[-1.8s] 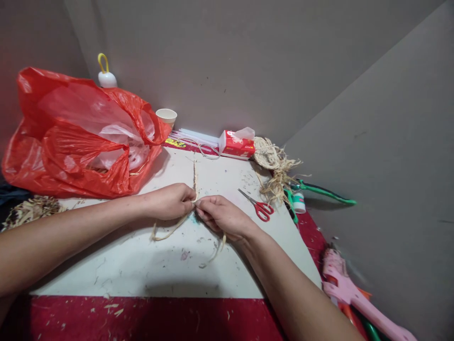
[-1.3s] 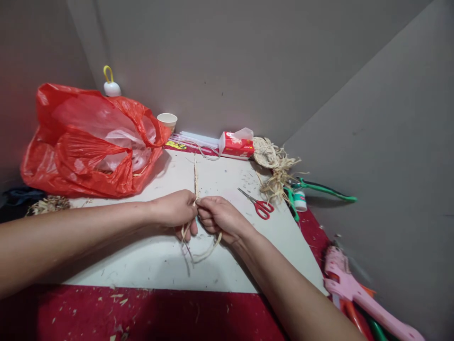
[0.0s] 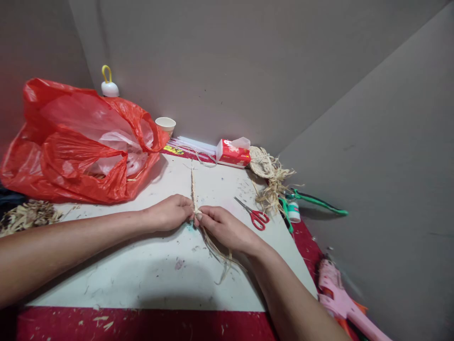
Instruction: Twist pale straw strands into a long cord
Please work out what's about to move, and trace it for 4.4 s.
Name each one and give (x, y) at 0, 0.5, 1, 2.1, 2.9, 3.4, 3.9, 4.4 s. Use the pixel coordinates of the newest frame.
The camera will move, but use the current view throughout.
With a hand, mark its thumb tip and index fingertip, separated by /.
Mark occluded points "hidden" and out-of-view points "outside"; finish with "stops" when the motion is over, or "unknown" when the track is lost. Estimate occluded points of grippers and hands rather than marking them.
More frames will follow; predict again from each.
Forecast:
braided straw cord: (194, 207) (193, 206) (194, 206) (186, 213) (184, 206) (189, 202) (189, 208) (188, 210)
left hand: (195, 212)/(198, 226) (198, 215)/(188, 220) (200, 214)/(188, 221) (195, 221)/(177, 220) (199, 213)/(185, 222) (196, 212)/(188, 218) (190, 218)/(190, 227) (183, 231)/(191, 230)
right hand: (196, 215)/(197, 227) (205, 217)/(208, 229) (194, 226)/(194, 240) (317, 259)/(307, 273) (183, 208)/(191, 225) (191, 209)/(200, 219) (186, 216)/(189, 227) (185, 218)/(194, 231)

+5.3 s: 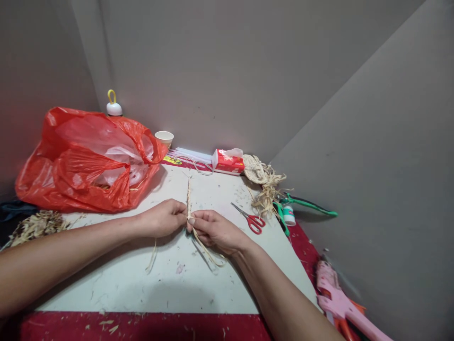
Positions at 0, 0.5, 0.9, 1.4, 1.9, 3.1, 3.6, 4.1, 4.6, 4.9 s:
bundle of loose straw: (268, 191) (268, 191) (268, 191) (268, 191) (268, 191) (285, 189) (265, 187) stops
pale straw strand: hidden hidden hidden hidden hidden (290, 170) (326, 146) (245, 205) (203, 241) (205, 244)
left hand: (187, 220)/(189, 228) (196, 218)/(189, 227) (193, 221)/(185, 228) (198, 217)/(187, 225) stops
right hand: (188, 219)/(191, 230) (190, 222)/(192, 234) (189, 223)/(190, 235) (186, 228)/(185, 239) (252, 234)/(248, 242) (286, 156)/(288, 155) (336, 128)/(330, 139) (244, 188)/(249, 195) (196, 225)/(200, 231) (195, 227)/(200, 236)

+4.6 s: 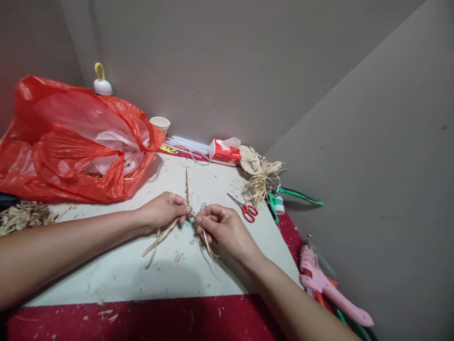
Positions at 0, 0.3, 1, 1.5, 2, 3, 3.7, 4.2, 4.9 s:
pale straw strand: (203, 231) (204, 234) (193, 234) (197, 230) hidden hidden hidden hidden hidden
left hand: (197, 209)/(189, 219) (197, 208)/(187, 221) (195, 210)/(188, 221) (194, 209)/(187, 221) (195, 209)/(186, 222) (193, 209)/(187, 220) (195, 211)/(188, 223) (192, 212)/(190, 222) (188, 221)/(185, 230)
right hand: (196, 216)/(199, 221) (194, 217)/(199, 225) (194, 214)/(200, 225) (198, 215)/(197, 222) (191, 222)/(197, 233) (192, 215)/(195, 219) (195, 218)/(193, 224) (191, 212)/(198, 227) (191, 217)/(193, 226)

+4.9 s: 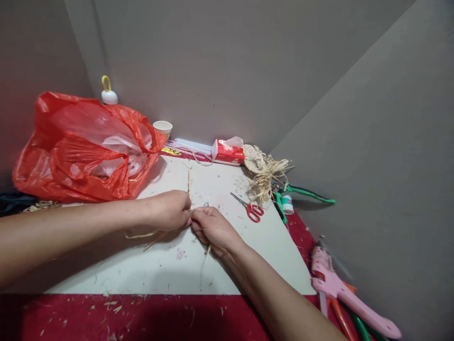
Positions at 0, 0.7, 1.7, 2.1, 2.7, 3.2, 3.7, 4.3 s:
left hand: (187, 218)/(185, 228) (185, 219)/(184, 230) (197, 214)/(195, 224) (195, 215)/(187, 221) (195, 215)/(189, 224) (199, 214)/(191, 222) (196, 214)/(190, 225) (188, 226)/(185, 234)
right hand: (191, 215)/(192, 224) (187, 216)/(193, 225) (194, 215)/(195, 229) (199, 217)/(201, 229) (194, 223)/(194, 238) (188, 240)/(204, 260) (191, 210)/(196, 227) (190, 217)/(199, 227)

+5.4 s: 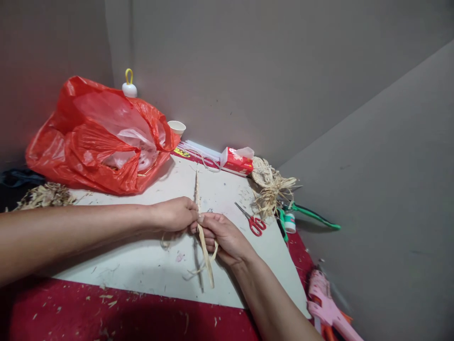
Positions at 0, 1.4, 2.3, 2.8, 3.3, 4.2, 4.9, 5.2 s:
bundle of loose straw: (273, 193) (273, 193) (273, 193) (273, 193) (273, 193) (288, 201) (284, 198) (284, 198)
right hand: (197, 218)/(199, 229) (201, 225)/(201, 238) (297, 187)/(288, 196) (300, 173)/(302, 173) (299, 165)/(302, 164) (311, 158)/(306, 160) (318, 150)/(323, 149) (296, 164)/(299, 164)

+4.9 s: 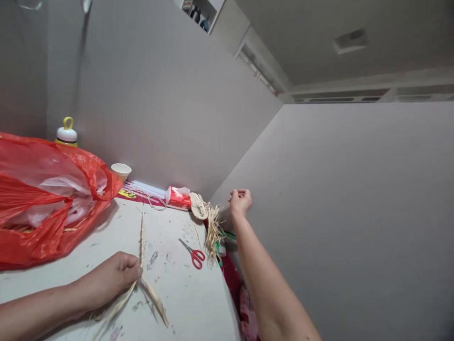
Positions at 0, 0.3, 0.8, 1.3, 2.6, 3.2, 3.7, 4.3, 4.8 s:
pale straw strand: hidden (218, 213) (220, 205) (259, 195) (160, 320) (162, 300) (113, 333) (114, 340) (114, 333)
left hand: (146, 272)/(132, 283) (147, 272)/(132, 283) (147, 272)/(135, 284) (146, 272)/(138, 286) (147, 271)/(136, 285) (146, 272)/(135, 286) (147, 269)/(142, 281) (147, 271)/(134, 281) (145, 271)/(134, 281)
right hand: (228, 191)/(230, 190) (219, 201)/(221, 200) (225, 191)/(226, 191) (256, 174)/(253, 175) (154, 263)/(149, 265) (168, 248)/(166, 248) (140, 267)/(138, 270) (199, 258)/(198, 259) (192, 264)/(187, 252)

